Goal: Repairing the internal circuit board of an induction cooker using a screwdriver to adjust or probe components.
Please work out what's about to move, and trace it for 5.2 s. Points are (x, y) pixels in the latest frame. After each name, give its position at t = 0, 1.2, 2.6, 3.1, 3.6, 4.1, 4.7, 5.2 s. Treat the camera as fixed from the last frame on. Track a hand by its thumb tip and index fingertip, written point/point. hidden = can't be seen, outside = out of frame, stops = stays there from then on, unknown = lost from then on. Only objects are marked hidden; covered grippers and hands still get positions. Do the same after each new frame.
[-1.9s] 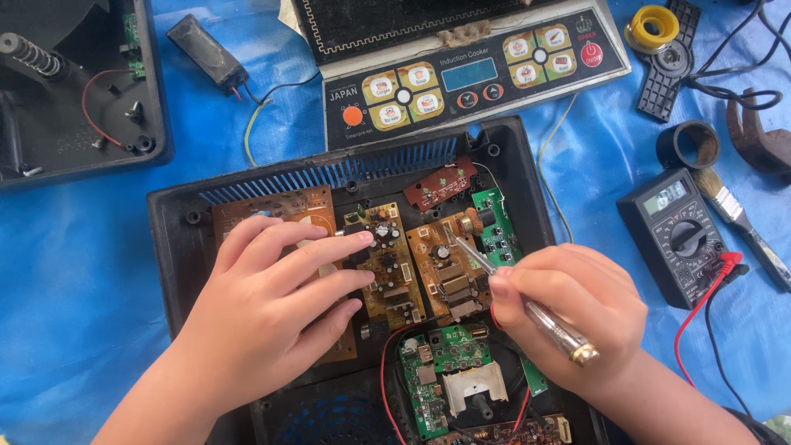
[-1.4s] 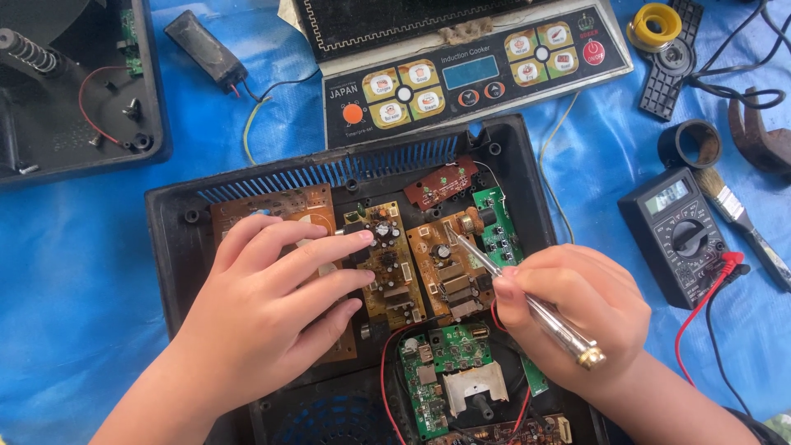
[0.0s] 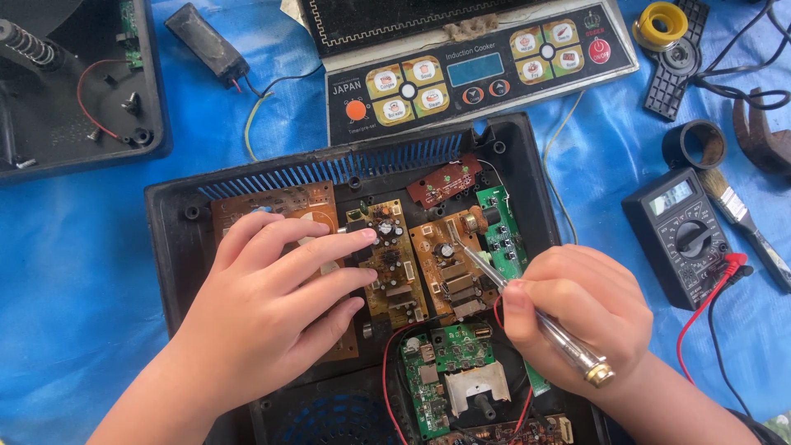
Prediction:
clear tester screwdriver with gold cap: (531, 309) (547, 295) (552, 309) (568, 284) (599, 298) (547, 366) (502, 337) (497, 335)
left hand: (357, 293)/(367, 282) (357, 293)/(365, 283) (357, 292)/(362, 283) (358, 291)/(363, 283) (356, 296)/(360, 284) (369, 309)/(371, 305) (382, 326)/(391, 325) (376, 321)/(393, 319)
right hand: (509, 286)/(533, 307) (528, 275)/(533, 285) (561, 297)/(535, 291) (582, 247)/(548, 276) (606, 263)/(589, 288) (555, 421)/(555, 365) (482, 355)/(486, 324) (481, 357)/(482, 326)

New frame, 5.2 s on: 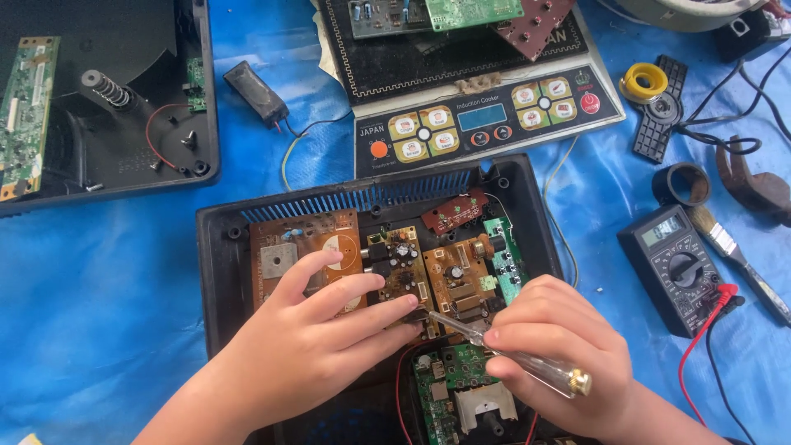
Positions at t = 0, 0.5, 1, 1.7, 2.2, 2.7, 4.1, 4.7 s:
clear tester screwdriver with gold cap: (504, 346) (511, 344) (547, 335) (488, 308) (490, 308) (556, 259) (596, 292) (578, 267)
right hand: (490, 365)/(490, 339) (500, 358)/(498, 334) (544, 337)/(537, 321) (484, 320)/(480, 305) (481, 320)/(475, 302) (606, 297)/(553, 249) (614, 290)/(605, 283) (581, 269)/(578, 260)

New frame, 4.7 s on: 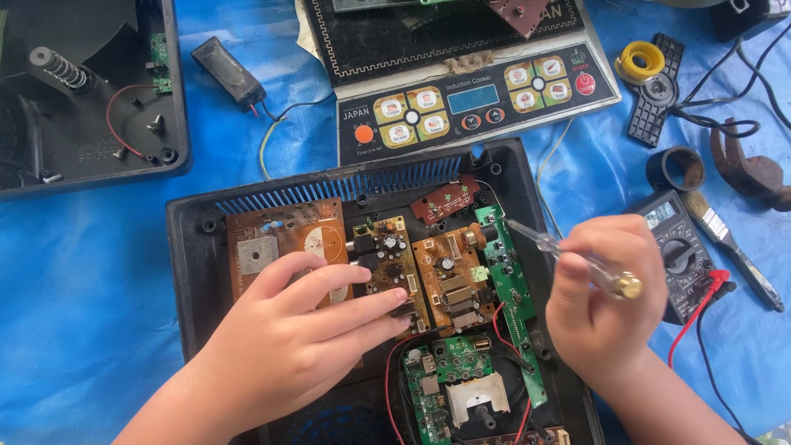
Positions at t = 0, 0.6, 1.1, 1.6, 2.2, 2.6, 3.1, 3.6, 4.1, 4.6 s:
clear tester screwdriver with gold cap: (571, 255) (583, 281) (586, 287) (594, 285) (587, 294) (585, 298) (593, 298) (561, 388) (546, 396) (524, 406)
left hand: (370, 325)/(404, 323) (370, 326)/(404, 323) (371, 326)/(404, 324) (372, 326)/(405, 323) (371, 325)/(405, 322) (372, 324)/(404, 323) (373, 325)/(407, 323) (374, 324)/(400, 325) (345, 314)/(404, 330) (411, 369)/(435, 357)
right hand: (574, 257)/(571, 247) (591, 274)/(581, 272) (596, 283)/(584, 278) (610, 280)/(594, 275) (596, 294)/(581, 288) (589, 295)/(578, 285) (604, 294)/(591, 289) (569, 410)/(542, 378) (532, 409)/(519, 382) (513, 425)/(507, 389)

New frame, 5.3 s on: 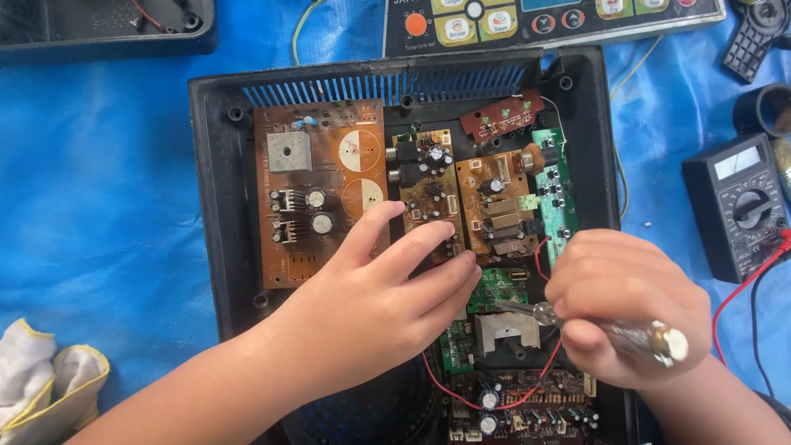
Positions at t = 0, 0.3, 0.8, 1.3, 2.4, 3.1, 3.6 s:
clear tester screwdriver with gold cap: (583, 325) (562, 369) (566, 360) (609, 358) hidden (789, 287) (660, 225)
left hand: (454, 284)/(466, 277) (458, 287)/(464, 274) (450, 302)/(476, 269) (457, 304)/(478, 272) (465, 331)/(455, 317) (463, 345)/(453, 323) (444, 351)/(448, 334)
right hand: (570, 325)/(560, 311) (554, 406)/(535, 355) (556, 390)/(534, 343) (611, 375)/(573, 362) (559, 424)/(605, 410) (712, 276)/(684, 285) (697, 295)/(645, 238)

